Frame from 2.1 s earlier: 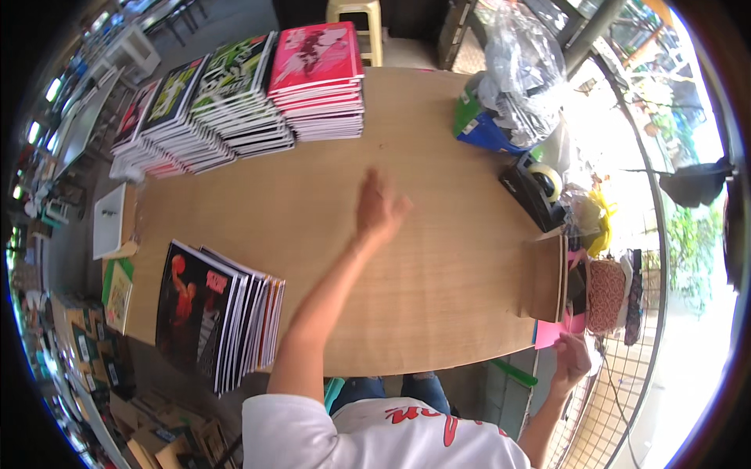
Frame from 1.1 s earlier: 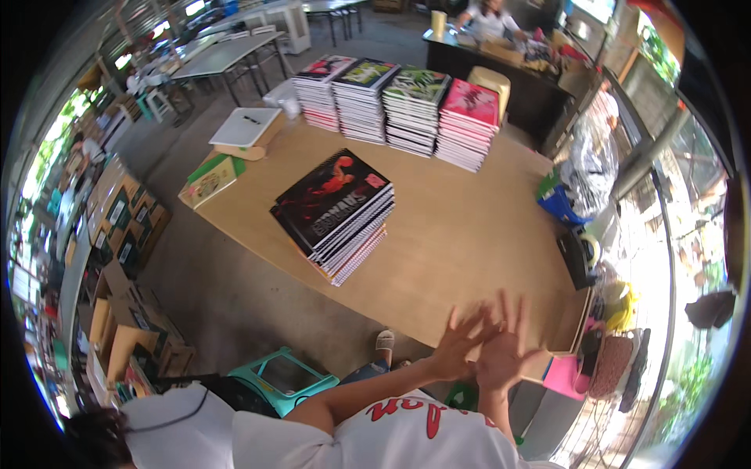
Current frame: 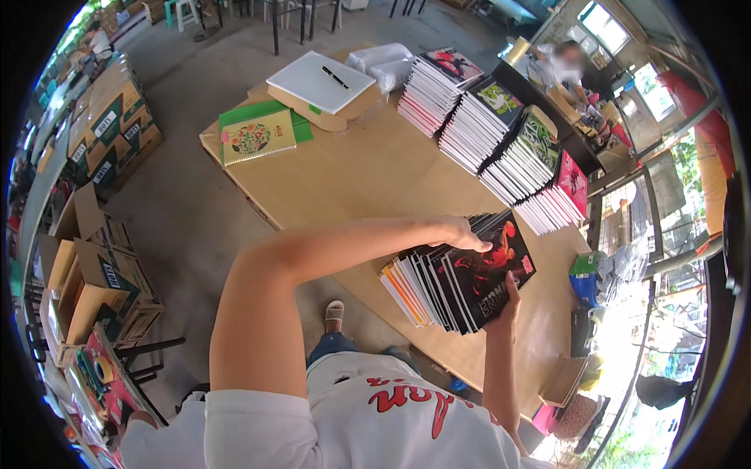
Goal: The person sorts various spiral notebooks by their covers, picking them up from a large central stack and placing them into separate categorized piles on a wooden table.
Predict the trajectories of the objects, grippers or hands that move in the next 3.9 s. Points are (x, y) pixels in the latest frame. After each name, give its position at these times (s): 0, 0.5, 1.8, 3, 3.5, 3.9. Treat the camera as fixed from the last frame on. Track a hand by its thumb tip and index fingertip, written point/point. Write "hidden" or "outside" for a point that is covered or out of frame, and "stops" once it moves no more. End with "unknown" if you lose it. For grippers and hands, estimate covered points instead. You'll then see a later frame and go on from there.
stack of black Savage basketball notebooks: (483, 270) (485, 274) (532, 321) (525, 233) (535, 238) (535, 238)
stack of orange gymnastics notebooks: (405, 293) (405, 293) (405, 293) (405, 293) (405, 293) (433, 277)
left hand: (488, 251)/(452, 242) (490, 265)/(458, 243) (512, 330)/(529, 282) (524, 221)/(512, 223) (436, 228)/(413, 218) (438, 239)/(426, 233)
right hand: (512, 273)/(496, 262) (513, 285)/(498, 273) (527, 338)/(547, 313) (536, 241)/(530, 235) (485, 303)/(478, 296) (459, 292)/(469, 289)

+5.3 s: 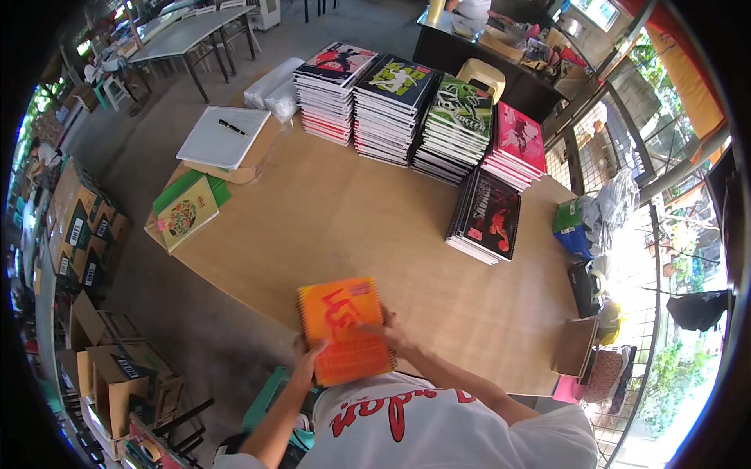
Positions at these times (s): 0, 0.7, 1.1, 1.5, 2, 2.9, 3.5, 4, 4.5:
stack of orange gymnastics notebooks: (345, 331) (391, 295) (395, 246) (421, 193) (424, 189) (436, 180) stops
stack of pink tennis notebooks: (519, 138) (519, 138) (519, 138) (519, 138) (519, 138) (519, 138) (517, 142) (526, 148) (568, 189)
left hand: (322, 341)/(322, 332) (361, 329)/(350, 262) (372, 270)/(371, 246) (402, 193)/(408, 198) (412, 195)/(414, 198) (480, 185)/(465, 167) (480, 185)/(472, 169) (509, 130)/(509, 152) (556, 190)/(529, 169)
right hand: (361, 326)/(372, 305) (406, 325)/(436, 266) (412, 263)/(421, 230) (432, 197)/(436, 197) (435, 209)/(452, 182) (532, 146)/(517, 160) (531, 149)/(517, 159) (538, 155)/(527, 155) (582, 217)/(574, 209)

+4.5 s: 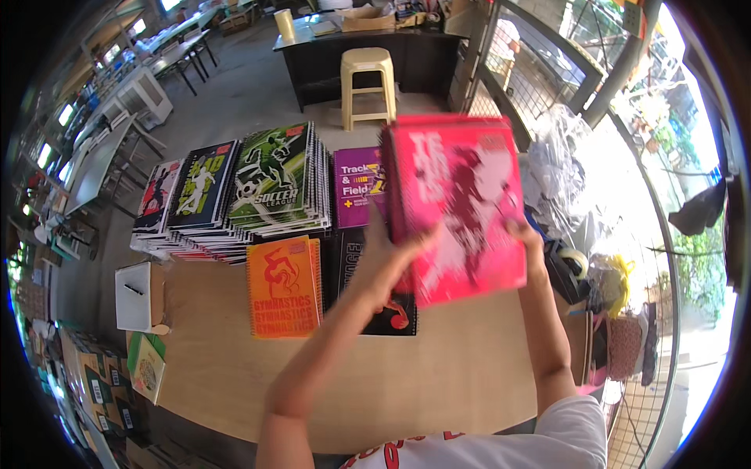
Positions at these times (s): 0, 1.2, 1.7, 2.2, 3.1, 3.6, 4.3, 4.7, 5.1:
stack of pink tennis notebooks: (458, 209) (452, 290) stops
stack of purple Track & Field notebooks: (358, 185) (358, 185) (358, 185) (365, 183) (458, 190) stops
stack of green soccer notebooks: (275, 176) (275, 176) (275, 176) (275, 176) (275, 176) (275, 176) (279, 170) (292, 165) (315, 160)
left hand: (430, 229)/(393, 200) (440, 351)/(440, 347) (370, 206)/(364, 181) (372, 206)/(363, 182) (446, 195)/(451, 199) (260, 233)/(248, 230) (255, 206)/(267, 209) (265, 173)/(286, 183) (275, 159)/(301, 174)
right hand: (507, 224)/(497, 206) (485, 289)/(501, 268) (393, 156)/(381, 179) (390, 162)/(377, 178) (478, 184)/(475, 190) (347, 162)/(358, 163) (313, 158)/(313, 173) (316, 148)/(312, 160) (346, 146)/(334, 155)

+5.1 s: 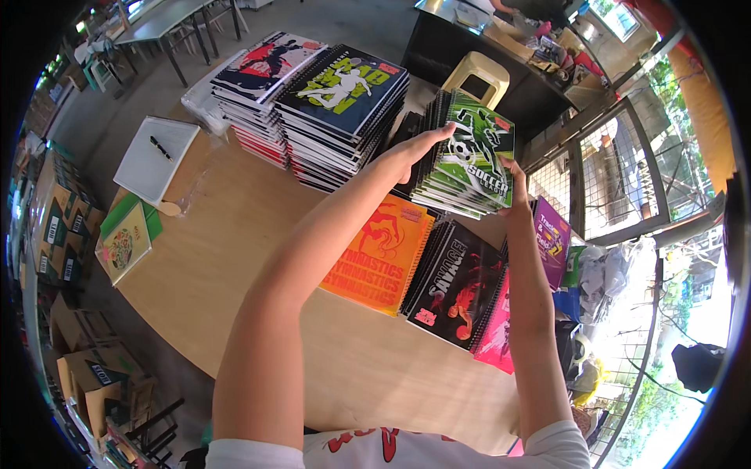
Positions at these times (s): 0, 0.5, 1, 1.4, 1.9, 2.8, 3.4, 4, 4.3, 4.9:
stack of green soccer notebooks: (475, 150) (526, 165) (506, 188) (491, 200) (497, 196) stops
stack of navy badminton notebooks: (344, 90) (344, 90) (344, 90) (344, 90) (344, 90) (363, 98) (379, 98) (376, 104) (376, 113) (302, 202)
left hand: (456, 125)/(449, 150) (518, 141)/(517, 162) (494, 170)/(495, 183) (482, 187)/(475, 195) (446, 204)/(427, 171) (309, 184)/(303, 144) (331, 192)/(315, 140) (284, 128)/(314, 142) (280, 120)/(322, 151) (219, 225)/(257, 216)
right hand: (503, 157)/(483, 154) (548, 178)/(534, 170) (524, 199)/(513, 195) (503, 209)/(504, 212) (497, 164)/(510, 158) (385, 106)/(389, 130) (408, 110)/(400, 118) (414, 116)/(410, 126) (412, 123)/(405, 131) (323, 247)/(359, 200)

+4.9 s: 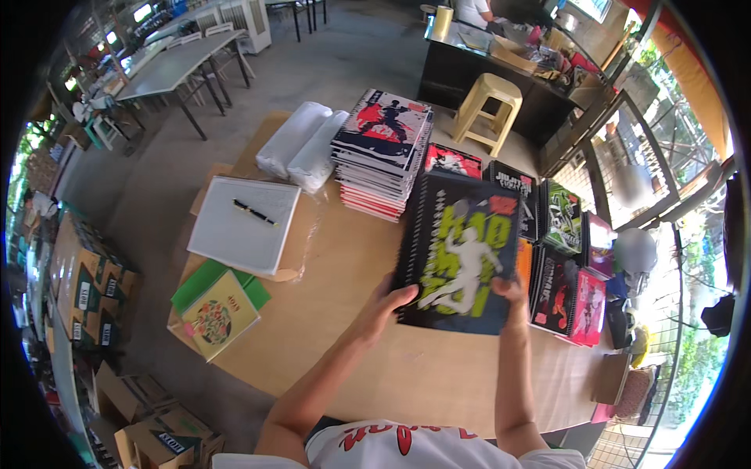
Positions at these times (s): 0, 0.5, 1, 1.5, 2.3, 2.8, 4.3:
stack of navy badminton notebooks: (461, 253) (338, 263) (325, 247) stops
stack of white, red and navy martial arts notebooks: (384, 127) (384, 127) (384, 127) (397, 121) (377, 121) (390, 140) (418, 278)
left hand: (411, 289)/(416, 272) (299, 276)/(306, 279) (279, 224)/(278, 229) (374, 108)/(387, 143) (358, 116)/(369, 145) (355, 148)/(367, 156) (380, 303)/(378, 301)
right hand: (490, 284)/(494, 243) (358, 280)/(371, 254) (415, 213)/(431, 206) (419, 131)/(411, 141) (400, 123)/(396, 141) (424, 155)/(412, 158) (426, 319)/(420, 317)

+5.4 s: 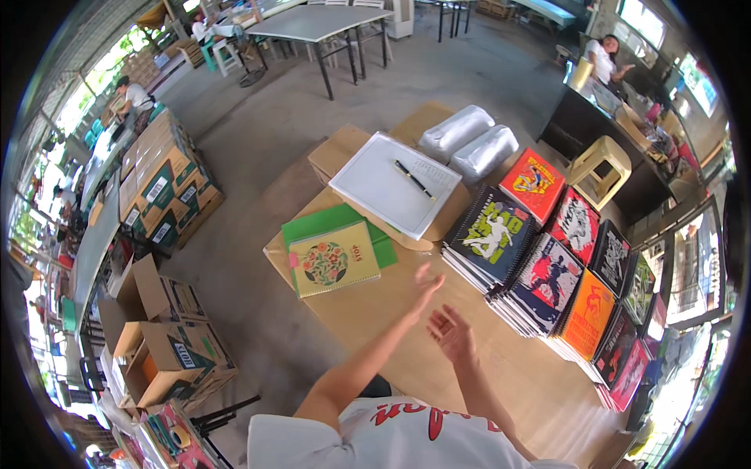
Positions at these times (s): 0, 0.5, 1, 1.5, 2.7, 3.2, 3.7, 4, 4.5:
floral notebook with green folder: (332, 257) (336, 262) (317, 270) (331, 149) (433, 118) stops
open white spiral notebook with pen on top: (395, 184) (395, 184) (395, 184) (395, 184) (395, 184) (412, 174) (407, 164) (410, 172) (418, 183)
left hand: (444, 274)/(428, 264) (325, 247)/(316, 220) (291, 275)/(292, 269) (305, 162)/(305, 148) (367, 142)/(365, 135) (377, 154)/(381, 156) (382, 208)/(395, 172) (389, 204)/(407, 178) (440, 297)/(447, 288)
right hand: (461, 308)/(449, 308) (358, 280)/(360, 282) (332, 283)/(339, 279) (359, 161)/(367, 156) (423, 224)/(453, 228) (433, 202)/(433, 211) (410, 244)/(431, 238) (367, 348)/(377, 342) (440, 428)/(456, 414)

